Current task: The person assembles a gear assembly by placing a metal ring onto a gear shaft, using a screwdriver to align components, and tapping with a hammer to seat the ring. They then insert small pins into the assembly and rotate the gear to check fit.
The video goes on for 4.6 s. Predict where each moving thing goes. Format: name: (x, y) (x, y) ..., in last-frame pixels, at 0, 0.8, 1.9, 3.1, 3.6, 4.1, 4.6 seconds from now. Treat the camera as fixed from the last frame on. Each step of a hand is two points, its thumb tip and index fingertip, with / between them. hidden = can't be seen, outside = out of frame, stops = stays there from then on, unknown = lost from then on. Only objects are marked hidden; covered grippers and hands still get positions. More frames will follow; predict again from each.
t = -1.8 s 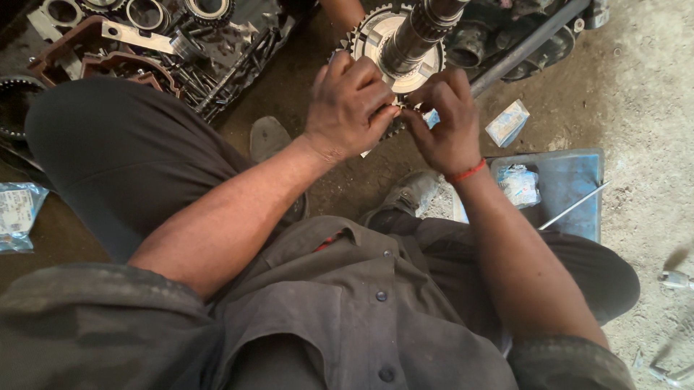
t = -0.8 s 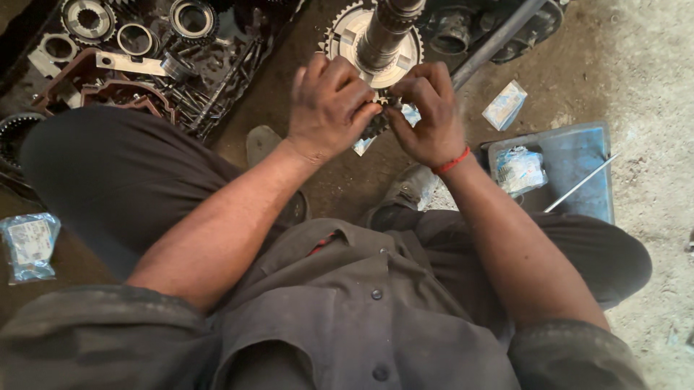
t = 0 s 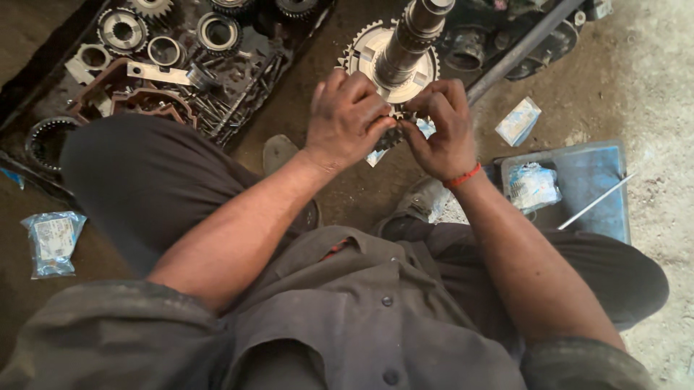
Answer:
left hand: (393, 125)/(381, 114) (389, 131)/(341, 45) (390, 128)/(336, 44) (401, 126)/(334, 43) (400, 118)/(333, 45) (395, 119)/(327, 43) (398, 129)/(336, 45)
right hand: (405, 122)/(414, 107) (403, 122)/(416, 111) (402, 119)/(415, 107) (399, 119)/(412, 114) (408, 104)/(415, 108) (584, 77)/(597, 55) (559, 101)/(560, 77)

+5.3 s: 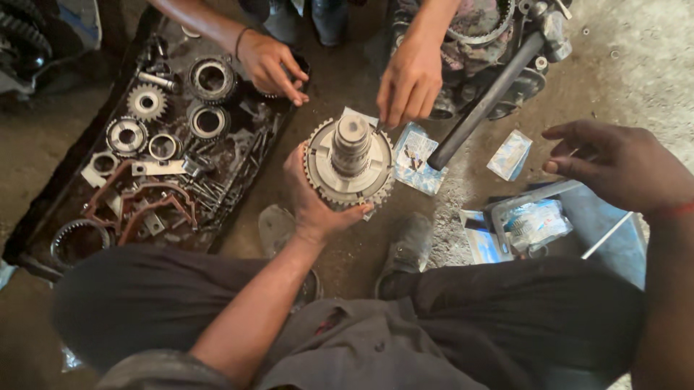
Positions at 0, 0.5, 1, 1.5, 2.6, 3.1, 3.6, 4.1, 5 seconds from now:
right hand: (551, 166)/(552, 135) (538, 165)/(542, 139) (542, 165)/(548, 138) (544, 167)/(550, 139) (541, 168)/(549, 142) (540, 169)/(545, 143) (538, 170)/(546, 143) (538, 169)/(547, 144) (409, 173)/(410, 137)

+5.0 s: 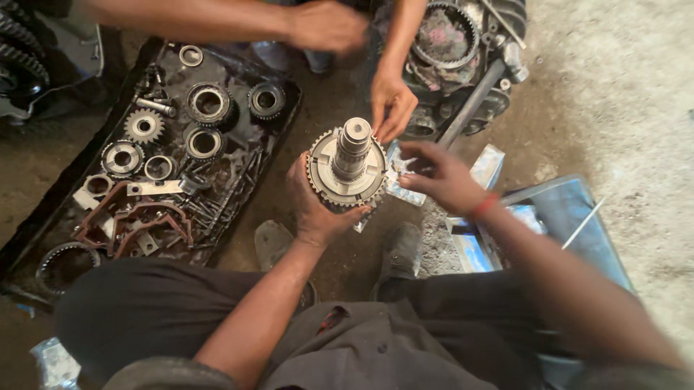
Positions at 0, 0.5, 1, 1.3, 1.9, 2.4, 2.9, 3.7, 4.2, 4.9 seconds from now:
large internally toothed metal ring: (445, 36) (445, 36) (445, 36) (445, 36) (445, 36) (445, 36) (445, 36) (445, 36) (445, 36) (359, 142)
right hand: (402, 181)/(401, 149) (429, 149)/(426, 142) (396, 163)/(393, 155) (395, 167)/(392, 159) (391, 170)/(388, 162) (391, 171)/(386, 156) (393, 160)/(389, 147) (397, 158)/(390, 146) (396, 156)/(390, 149) (415, 136)/(399, 140)

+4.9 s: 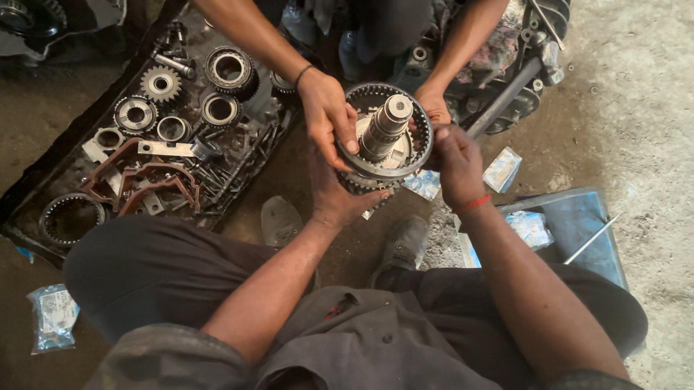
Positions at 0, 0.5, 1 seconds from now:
steel gear shaft with toothed hub: (376, 145) (380, 148) (395, 142)
large internally toothed metal ring: (383, 130) (390, 132) (258, 129)
right hand: (442, 130)/(424, 133) (421, 131)/(426, 130) (428, 126)/(425, 109)

